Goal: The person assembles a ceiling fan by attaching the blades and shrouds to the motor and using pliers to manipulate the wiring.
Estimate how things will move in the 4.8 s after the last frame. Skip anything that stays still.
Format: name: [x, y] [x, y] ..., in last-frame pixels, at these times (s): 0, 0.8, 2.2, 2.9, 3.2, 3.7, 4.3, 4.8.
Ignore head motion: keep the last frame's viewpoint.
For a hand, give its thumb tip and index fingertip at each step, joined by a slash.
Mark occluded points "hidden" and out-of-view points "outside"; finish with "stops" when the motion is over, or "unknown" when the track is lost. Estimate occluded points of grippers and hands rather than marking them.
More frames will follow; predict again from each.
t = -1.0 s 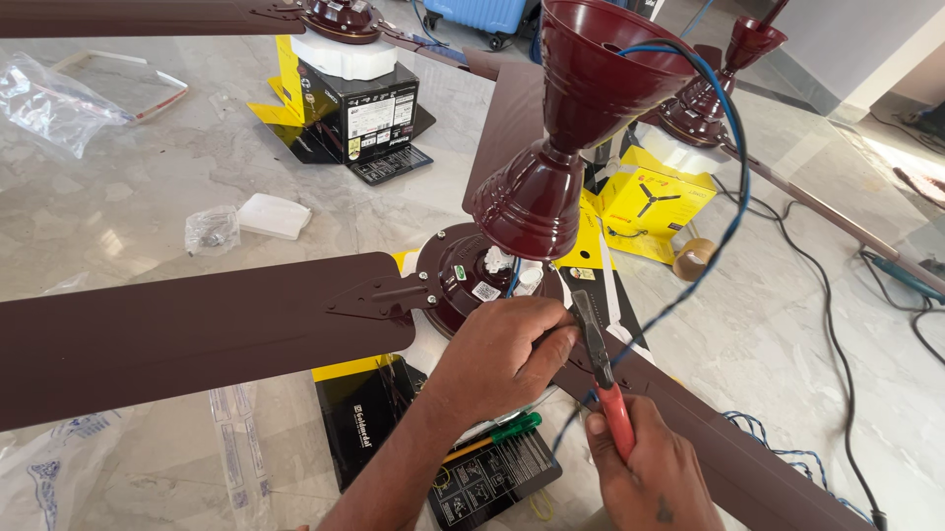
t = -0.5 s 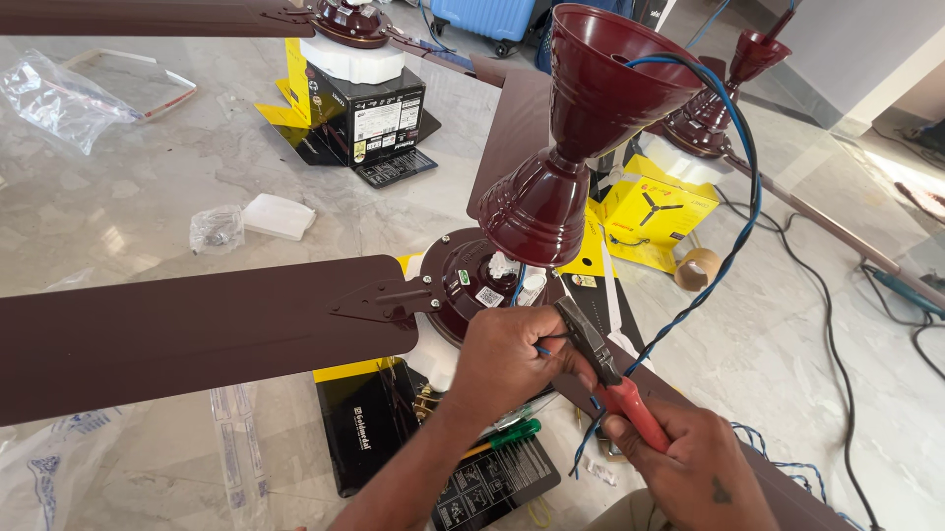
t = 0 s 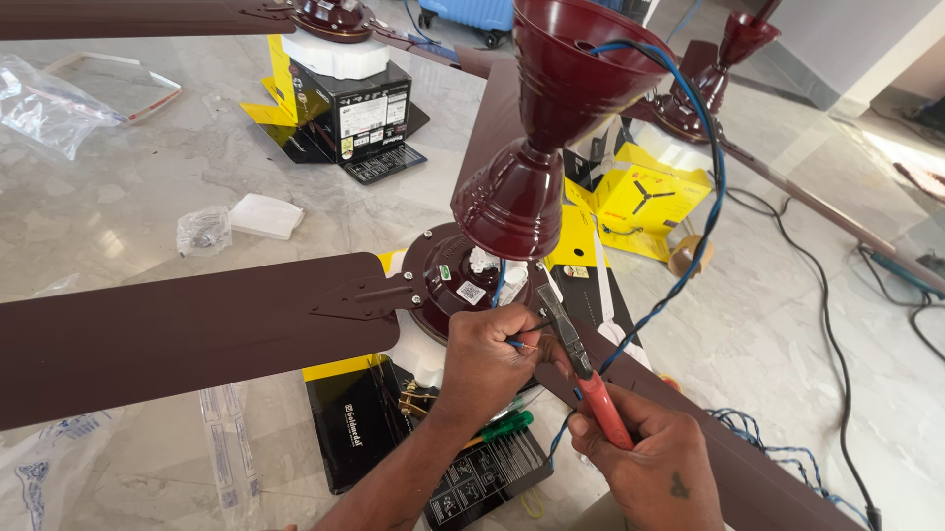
red-handled pliers: [586, 375] [607, 396] [499, 457] stops
yellow tester screwdriver: hidden hidden hidden hidden hidden [507, 480] [680, 296] [650, 245]
blue and black twisted fan wire: [502, 295] [499, 309] [501, 322] [491, 320] [491, 320] [491, 320] [491, 320] [588, 241]
left hand: [544, 338]/[526, 347] [538, 317]/[503, 355] [516, 370]/[522, 347] [439, 306]/[480, 280] [475, 279]/[463, 233] [500, 286]/[489, 254] [511, 285]/[500, 246] [505, 284]/[500, 254]
right hand: [569, 417]/[581, 401] [570, 419]/[547, 411] [556, 422]/[551, 402] [556, 375]/[560, 369] [564, 414]/[569, 411] [495, 479]/[498, 487] [648, 289]/[639, 305] [614, 245]/[623, 245]

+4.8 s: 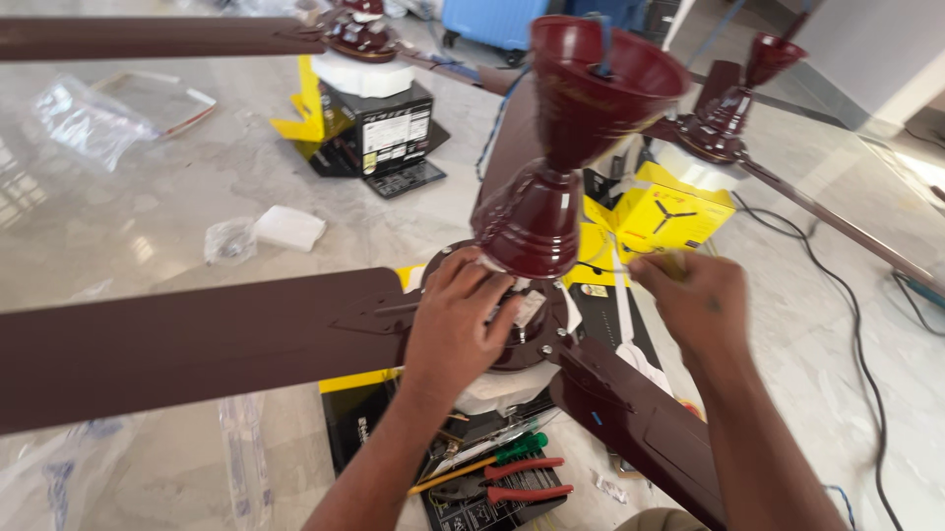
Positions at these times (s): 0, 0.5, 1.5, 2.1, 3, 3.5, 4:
yellow tester screwdriver: [667, 265] [653, 382] [625, 431] [624, 427] [671, 431] [658, 418] [704, 394]
blue and black twisted fan wire: [602, 263] [563, 312] [558, 325] [549, 319] [552, 324] [551, 316] [553, 305]
left hand: [519, 301]/[515, 271] [593, 334]/[594, 355] [593, 348]/[592, 366] [594, 345]/[597, 359] [594, 344]/[592, 363] [600, 356]/[593, 370] [562, 314]/[574, 330]
right hand: [630, 265]/[639, 265] [604, 359]/[608, 350] [605, 392]/[614, 370] [605, 396]/[615, 371] [622, 389]/[626, 375] [634, 375]/[627, 377] [650, 374]/[645, 377]

